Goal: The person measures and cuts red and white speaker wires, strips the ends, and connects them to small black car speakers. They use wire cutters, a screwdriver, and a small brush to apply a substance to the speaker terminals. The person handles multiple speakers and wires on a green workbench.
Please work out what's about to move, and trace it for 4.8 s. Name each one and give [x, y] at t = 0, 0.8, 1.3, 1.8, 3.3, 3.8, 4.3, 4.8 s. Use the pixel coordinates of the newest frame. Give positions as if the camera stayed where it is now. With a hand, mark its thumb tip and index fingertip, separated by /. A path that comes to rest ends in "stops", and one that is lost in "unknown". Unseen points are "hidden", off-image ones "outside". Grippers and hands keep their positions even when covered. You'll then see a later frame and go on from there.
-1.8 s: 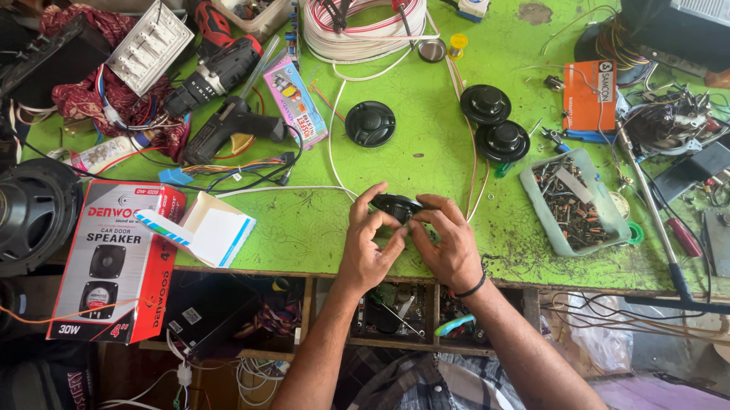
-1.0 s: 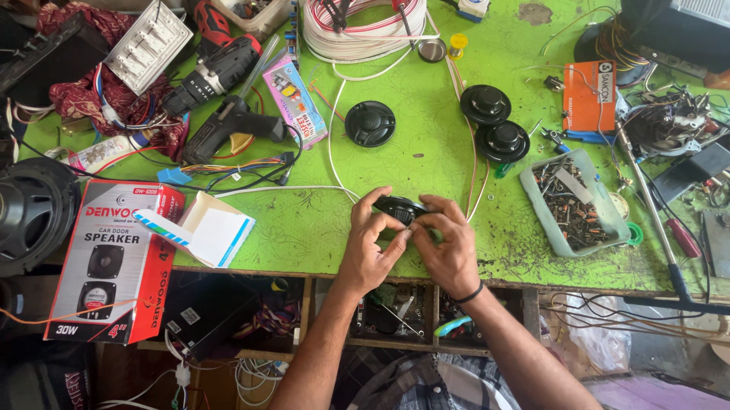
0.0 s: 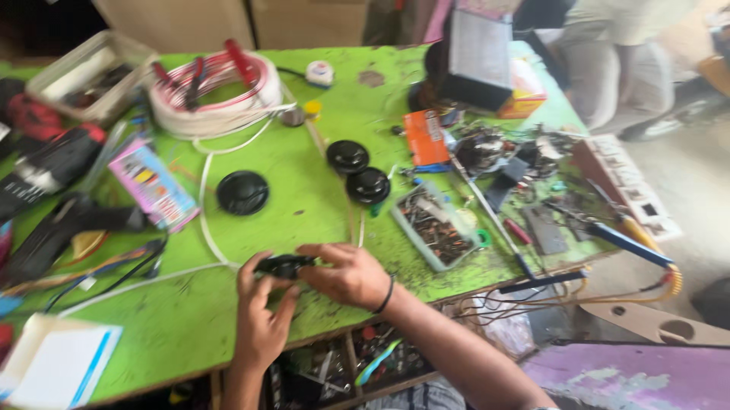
small black round speaker: [284, 266] [294, 265] [295, 265] [295, 265] [300, 271] [303, 272] [296, 267] [292, 269]
clear plastic box of small components: [435, 225] [435, 225] [435, 225] [435, 225] [435, 225] [435, 225] [431, 225] [399, 205]
left hand: [297, 288]/[289, 283] [306, 288]/[297, 286] [309, 289]/[299, 286] [309, 289]/[299, 286] [312, 297]/[304, 290] [316, 298]/[305, 290] [311, 291]/[301, 289] [306, 292]/[295, 289]
right hand: [314, 281]/[306, 273] [317, 284]/[316, 274] [315, 279]/[313, 272] [315, 278]/[313, 271] [318, 283]/[316, 283] [319, 279]/[317, 283] [432, 271]/[435, 260] [374, 252]/[383, 237]

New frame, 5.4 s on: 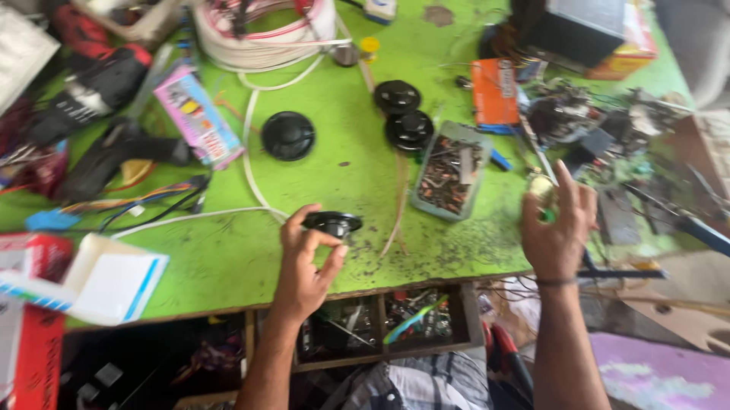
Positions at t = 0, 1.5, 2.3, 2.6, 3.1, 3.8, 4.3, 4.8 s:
small red-handled screwdriver: [579, 209] [579, 209] [579, 209] [559, 220] [525, 240] [477, 267] [466, 274] [466, 273]
right hand: [521, 202]/[542, 178] [528, 234]/[562, 220] [493, 237]/[508, 210] [573, 201]/[584, 197] [583, 222]/[583, 220] [462, 262]/[460, 251] [452, 276]/[448, 264] [450, 272]/[446, 261]

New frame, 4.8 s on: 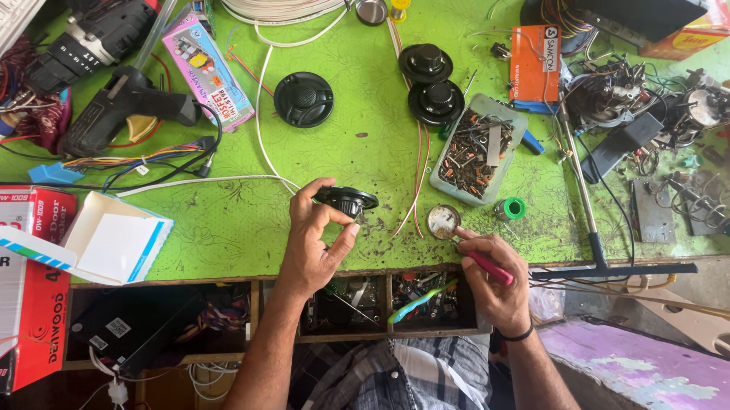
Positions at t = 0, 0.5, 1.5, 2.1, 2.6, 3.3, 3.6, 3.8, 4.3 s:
small red-handled screwdriver: [482, 261] [480, 260] [411, 255] [410, 258] [405, 259] [542, 227] [554, 200] stops
right hand: [465, 259]/[463, 246] [462, 260]/[459, 244] [396, 250]/[392, 236] [395, 252]/[392, 238] [390, 253]/[387, 238] [526, 237]/[563, 200] [492, 232]/[527, 193] [627, 263]/[653, 251] outside

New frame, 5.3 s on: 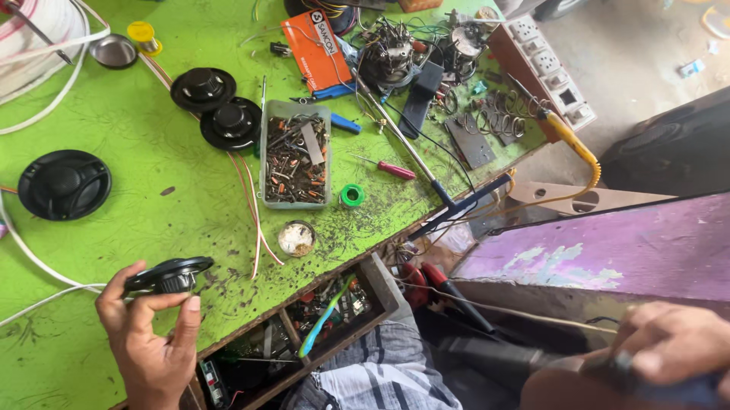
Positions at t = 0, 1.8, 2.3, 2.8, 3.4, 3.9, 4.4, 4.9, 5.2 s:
small black round speaker: [169, 274] [161, 277] [147, 281] [144, 284] [138, 291] [139, 290] [147, 275] [128, 252] [129, 257]
blue-handled soldering iron: [616, 370] [613, 170] hidden hidden hidden hidden hidden hidden hidden
left hand: [198, 299]/[182, 298] [188, 299]/[176, 298] [198, 290]/[184, 292] [204, 290]/[191, 291] [207, 285]/[194, 288] [207, 285]/[194, 288] [204, 270]/[188, 272] [185, 253]/[170, 253] [186, 265]/[170, 268]
right hand: [713, 327]/[708, 309] [682, 167]/[641, 166] unknown

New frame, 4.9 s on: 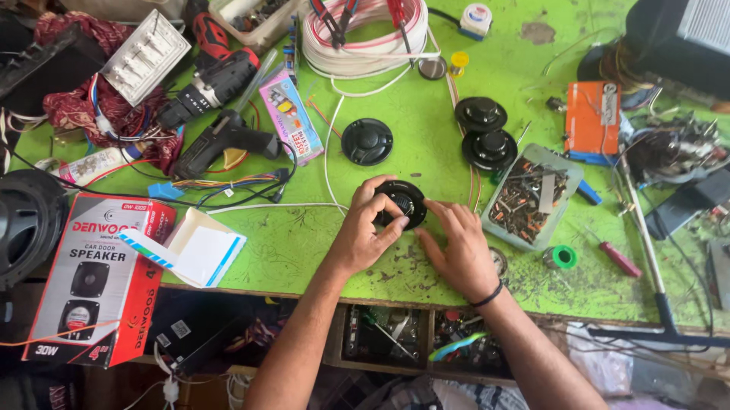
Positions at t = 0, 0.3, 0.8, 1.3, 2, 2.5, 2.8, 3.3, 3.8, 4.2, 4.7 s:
small black round speaker: [367, 141] [367, 141] [367, 141] [370, 141] [370, 265] [424, 252] [423, 255] stops
tiny capacitor with wire leads: hidden hidden hidden hidden hidden hidden hidden [429, 293] [447, 291] [442, 306] [450, 311]
left hand: [406, 224]/[396, 218] [402, 232]/[392, 228] [411, 228]/[399, 224] [389, 165]/[375, 149] [386, 285]/[364, 232] [435, 286]/[427, 233] [438, 290]/[424, 232] [432, 306]/[434, 286] [442, 302]/[444, 287] [440, 313]/[440, 303] [441, 322]/[447, 314]
right hand: [420, 235]/[428, 199] [414, 283]/[420, 263] [425, 251]/[442, 219] [413, 246]/[439, 214] [395, 228]/[436, 198] [523, 207]/[518, 197] [526, 199]/[527, 195] [442, 299]/[439, 290] [456, 306]/[451, 295] [447, 325]/[445, 307] [457, 322]/[454, 302]

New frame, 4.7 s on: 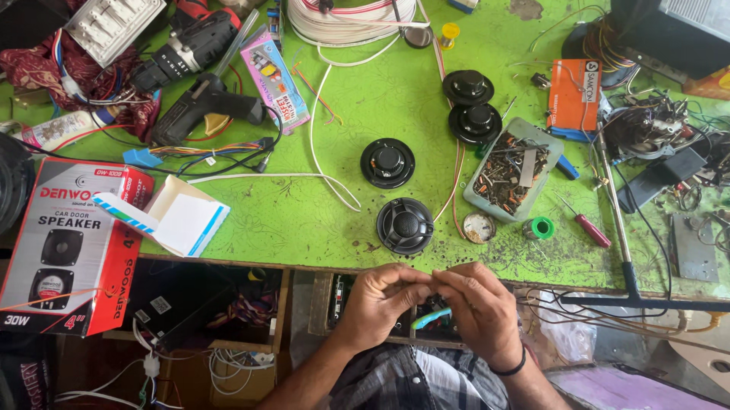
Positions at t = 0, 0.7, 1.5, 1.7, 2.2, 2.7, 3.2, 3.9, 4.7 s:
tiny capacitor with wire leads: [433, 279] [433, 280] [425, 284] [423, 285] [419, 287] [425, 283] stops
left hand: [425, 290]/[430, 282] [424, 287]/[431, 282] [427, 305]/[412, 296] [419, 292]/[403, 285] [423, 302]/[413, 296] [426, 294]/[432, 291] [421, 290]/[428, 285] [421, 296]/[422, 289] [418, 287]/[422, 277]
right hand: [440, 289]/[438, 270] [442, 282]/[442, 274] [438, 294]/[434, 289] [430, 310]/[438, 280] [434, 313]/[427, 293] [431, 296]/[432, 281] [430, 294]/[430, 282] [431, 293]/[431, 288] [435, 286]/[435, 281]

